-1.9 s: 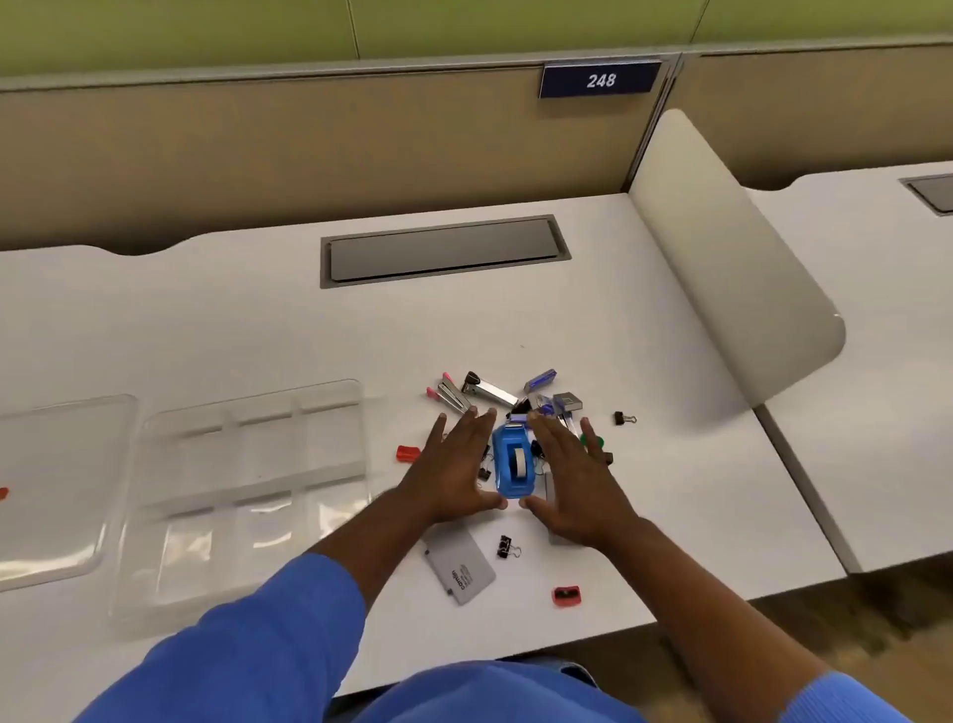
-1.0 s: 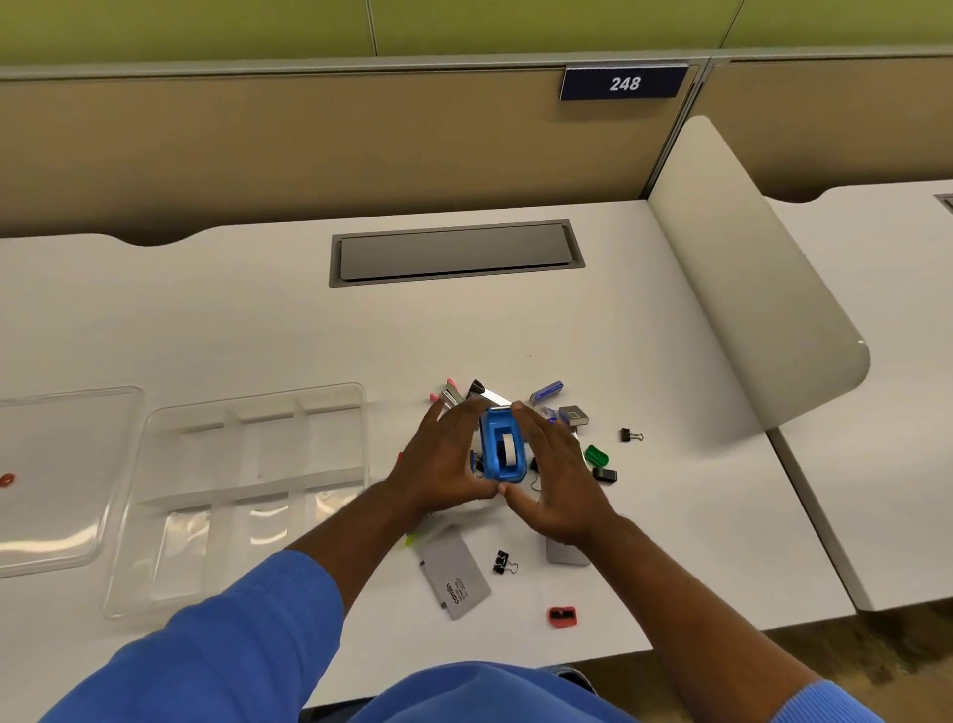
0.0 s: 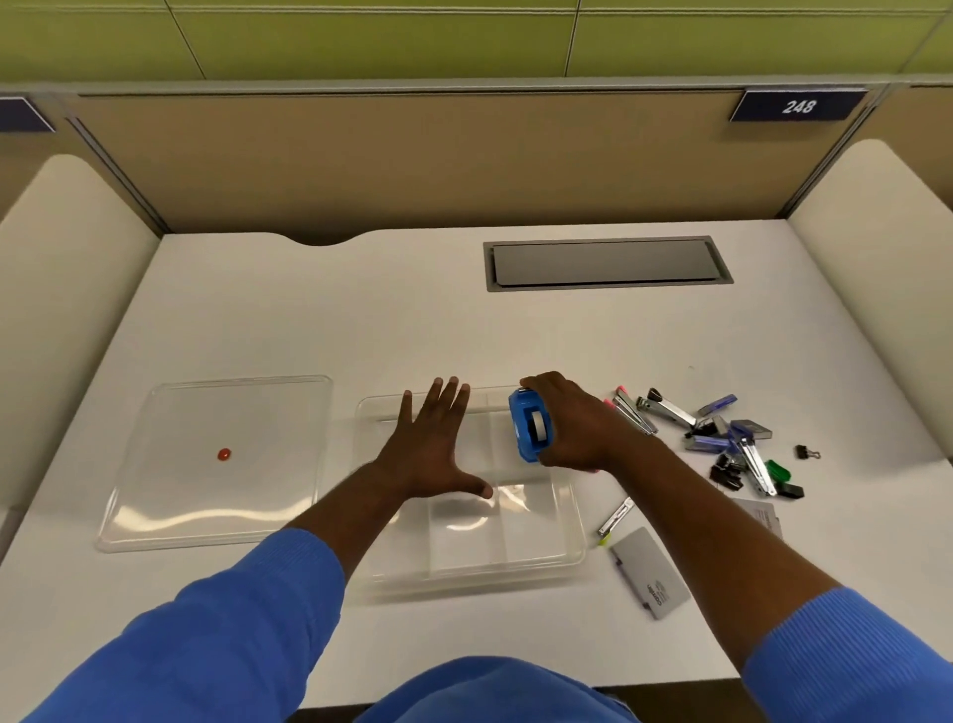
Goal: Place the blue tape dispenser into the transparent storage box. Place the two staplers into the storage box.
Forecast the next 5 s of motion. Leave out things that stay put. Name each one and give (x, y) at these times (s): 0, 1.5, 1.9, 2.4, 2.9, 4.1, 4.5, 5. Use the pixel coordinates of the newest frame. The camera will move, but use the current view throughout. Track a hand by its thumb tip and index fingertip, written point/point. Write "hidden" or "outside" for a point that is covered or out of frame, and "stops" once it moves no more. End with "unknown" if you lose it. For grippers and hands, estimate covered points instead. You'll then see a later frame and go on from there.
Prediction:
pink and silver stapler: (630, 410) (630, 410) (630, 410) (639, 413) (625, 402) (384, 406) (407, 397) (463, 420)
black and silver stapler: (667, 408) (667, 408) (667, 408) (664, 402) (654, 390) (442, 422) (447, 441) (447, 441)
left hand: (494, 491)/(465, 385) (617, 434)/(601, 384) (623, 413)/(633, 382) (628, 418)/(624, 396) (633, 411)/(618, 381) (405, 411)/(393, 376) (430, 410)/(420, 363) (432, 464)/(415, 382)
right hand: (538, 461)/(525, 386) (649, 434)/(656, 397) (684, 409)/(673, 393) (678, 411)/(678, 404) (657, 402)/(673, 392) (436, 426)/(455, 419) (415, 428)/(427, 392) (458, 432)/(481, 415)

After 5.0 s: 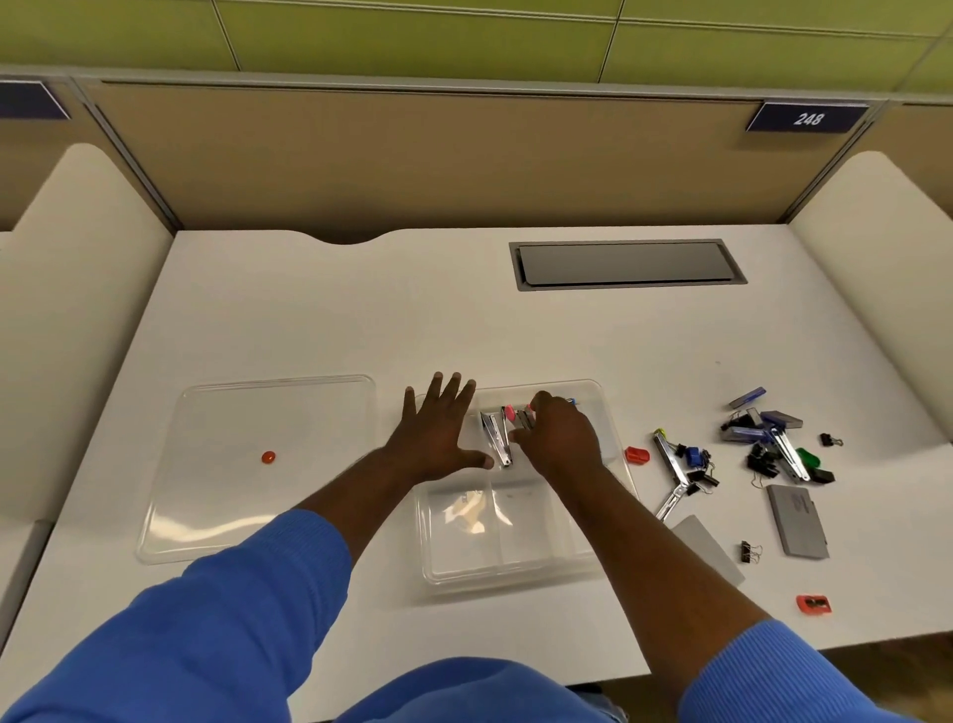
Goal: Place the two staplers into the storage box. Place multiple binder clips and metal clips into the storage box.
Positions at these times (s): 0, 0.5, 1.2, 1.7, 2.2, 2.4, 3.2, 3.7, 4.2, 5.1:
pink and silver stapler: (517, 416) (513, 421) (522, 431) (528, 437) stops
lime green and silver stapler: (675, 477) (675, 477) (675, 477) (675, 477) (675, 482) (680, 480) (685, 433) (542, 402) (469, 401) (520, 432)
blue and silver stapler: (788, 452) (788, 452) (788, 452) (788, 452) (775, 439) (776, 441) (753, 412) (592, 407) (499, 423) (500, 432)
left hand: (494, 461)/(468, 379) (496, 460)/(468, 377) (610, 469)/(580, 387) (714, 489)/(687, 405) (691, 504)/(673, 428) (693, 492)/(674, 445) (695, 443)/(678, 420) (557, 410)/(538, 398) (483, 409)/(464, 398) (523, 457)/(492, 385)
right hand: (516, 427)/(536, 411) (517, 430)/(526, 423) (599, 449)/(624, 404) (737, 448)/(754, 417) (793, 465)/(790, 438) (797, 459)/(795, 439) (756, 427)/(766, 392) (597, 415)/(601, 387) (499, 424)/(511, 411) (533, 403)/(522, 394)

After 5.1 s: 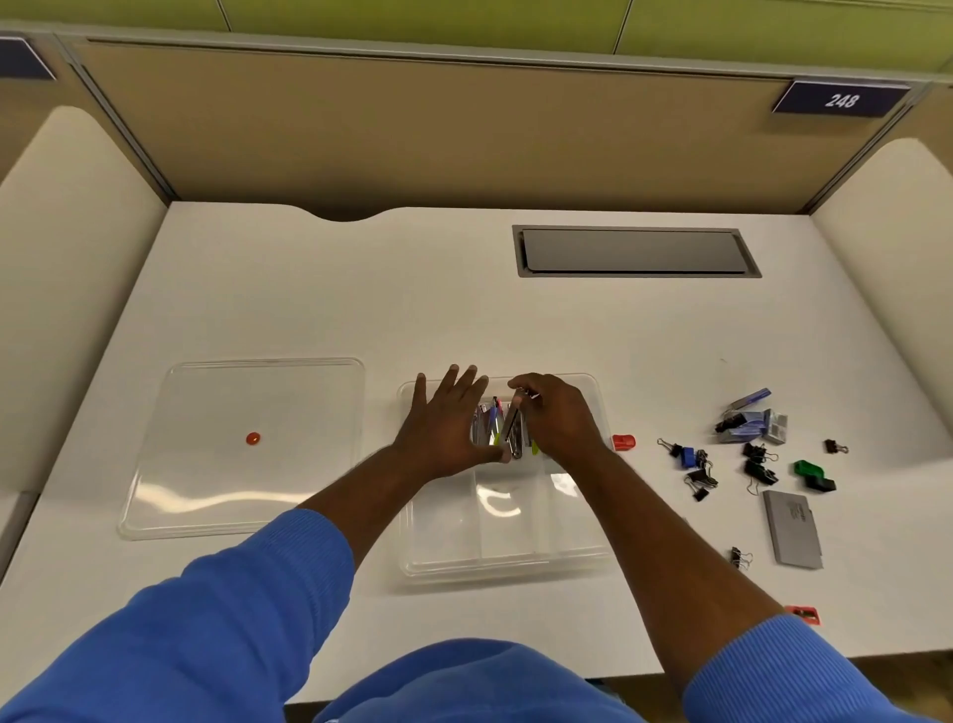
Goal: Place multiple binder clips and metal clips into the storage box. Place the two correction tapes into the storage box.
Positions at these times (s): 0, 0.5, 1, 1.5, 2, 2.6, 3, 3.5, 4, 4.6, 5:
blue and white eraser: (736, 435) (736, 435) (736, 435) (736, 435) (736, 435) (736, 435) (754, 433) (750, 437) (614, 471) (563, 520) hidden
gray wrapped eraser: (776, 428) (776, 428) (776, 428) (776, 428) (776, 428) (782, 429) (791, 428) (789, 420) (665, 464) (597, 532) (597, 532)
left hand: (509, 452)/(482, 375) (511, 433)/(485, 362) (583, 450)/(548, 367) (680, 443)/(658, 378) (744, 446)/(732, 425) (736, 425)/(781, 415) (746, 433)/(773, 419) (772, 457)/(738, 415) (633, 497)/(598, 445) (598, 543)/(561, 450) (631, 537)/(601, 441)
right hand: (523, 396)/(513, 386) (509, 407)/(518, 367) (570, 428)/(591, 386) (695, 439)/(714, 401) (789, 444)/(792, 405) (791, 447)/(791, 410) (791, 442)/(800, 399) (774, 442)/(783, 396) (660, 482)/(661, 430) (597, 535)/(612, 466) (633, 536)/(658, 469)

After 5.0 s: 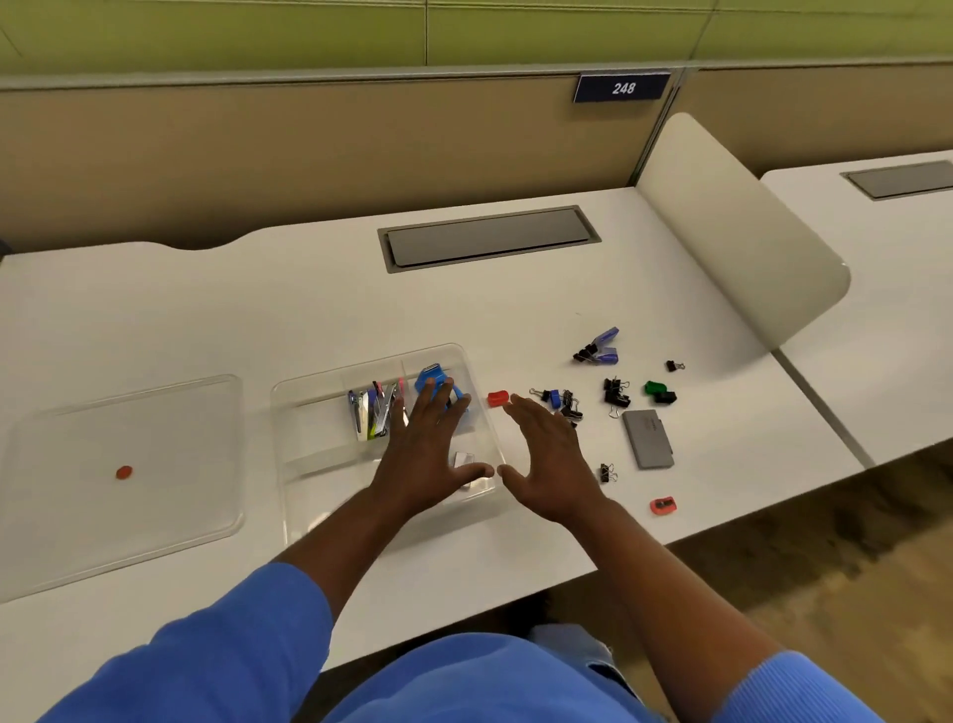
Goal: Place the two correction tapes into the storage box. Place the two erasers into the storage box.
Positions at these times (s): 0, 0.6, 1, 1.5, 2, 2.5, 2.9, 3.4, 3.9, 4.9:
blue and white eraser: (605, 337) (605, 337) (605, 337) (599, 334) (592, 342) (586, 336) (561, 349) (445, 441) (444, 466) (444, 466)
blue and white eraser: (605, 356) (605, 356) (605, 356) (605, 350) (614, 347) (611, 343) (576, 354) (487, 424) (468, 463) (468, 463)
left hand: (494, 466)/(463, 393) (572, 393)/(557, 359) (597, 336)/(595, 326) (596, 330)/(603, 310) (585, 341)/(609, 317) (601, 342)/(601, 313) (582, 361)/(571, 329) (465, 460)/(447, 415) (475, 480)/(450, 405) (601, 495)/(565, 430)
right hand: (500, 466)/(510, 404) (594, 399)/(603, 360) (625, 356)/(622, 337) (630, 351)/(622, 334) (616, 342)/(629, 324) (618, 348)/(619, 316) (583, 365)/(580, 335) (492, 443)/(486, 393) (472, 474)/(481, 406) (638, 458)/(658, 408)

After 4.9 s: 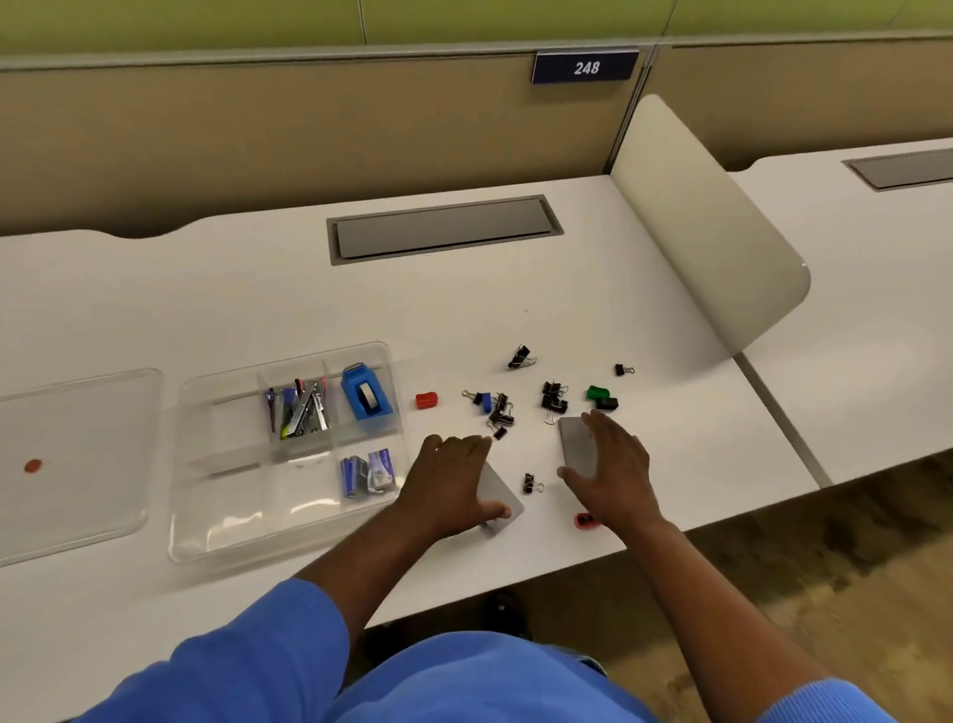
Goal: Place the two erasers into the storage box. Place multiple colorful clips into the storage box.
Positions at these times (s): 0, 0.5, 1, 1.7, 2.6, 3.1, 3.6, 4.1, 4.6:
flat gray case: (496, 495) (503, 493) (485, 485) (360, 476) (249, 483) (300, 474) (307, 483) stops
flat gray case: (578, 446) (581, 447) (578, 446) (439, 417) (276, 496) (282, 501) hidden hidden hidden
left hand: (509, 509)/(484, 437) (516, 506)/(479, 443) (487, 482)/(480, 448) (355, 457)/(353, 426) (237, 457)/(244, 426) (262, 469)/(253, 405) (272, 483)/(253, 397) (351, 454)/(337, 372) (466, 407)/(458, 355)
right hand: (561, 469)/(587, 416) (573, 473)/(585, 411) (585, 447)/(581, 412) (464, 399)/(449, 380) (280, 449)/(281, 427) (297, 454)/(289, 425) (289, 463)/(304, 419) (355, 444)/(382, 393) (497, 386)/(511, 357)

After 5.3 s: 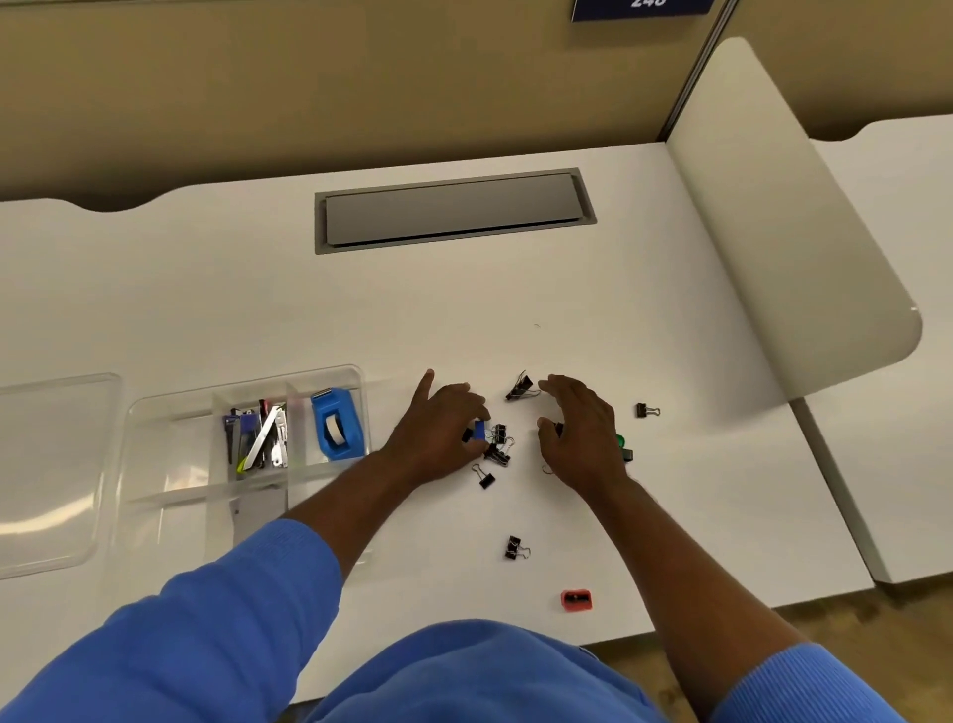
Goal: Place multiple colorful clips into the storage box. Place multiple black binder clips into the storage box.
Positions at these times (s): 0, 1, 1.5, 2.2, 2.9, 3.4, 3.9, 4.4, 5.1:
blue pencil sharpener: (479, 431) (470, 435) (375, 456) (152, 540) (163, 546) (170, 549) stops
green pencil sharpener: (619, 441) (603, 441) (467, 429) (183, 524) (178, 518) stops
black pencil sharpener: (627, 455) (527, 447) (469, 443) (168, 543) (174, 569) (178, 588) stops
red pencil sharpener: (403, 434) (403, 434) (403, 434) (403, 434) (403, 434) (403, 434) hidden hidden (308, 511)
red pencil sharpener: (576, 599) (576, 599) (576, 599) (576, 599) (576, 599) (576, 599) (576, 599) (564, 580) (355, 535)
left hand: (485, 442)/(486, 415) (479, 450)/(477, 419) (367, 479)/(364, 444) (124, 577)/(117, 533) (198, 599)/(185, 508) (408, 560)/(405, 485) (409, 459)/(428, 416) (417, 442)/(436, 413) (302, 526)/(300, 482)
right hand: (547, 425)/(545, 385) (607, 460)/(596, 433) (455, 458)/(438, 428) (128, 569)/(109, 548) (220, 609)/(238, 541) (492, 619)/(487, 557) (588, 626)/(564, 573) (568, 596)/(558, 570) (339, 554)/(336, 529)

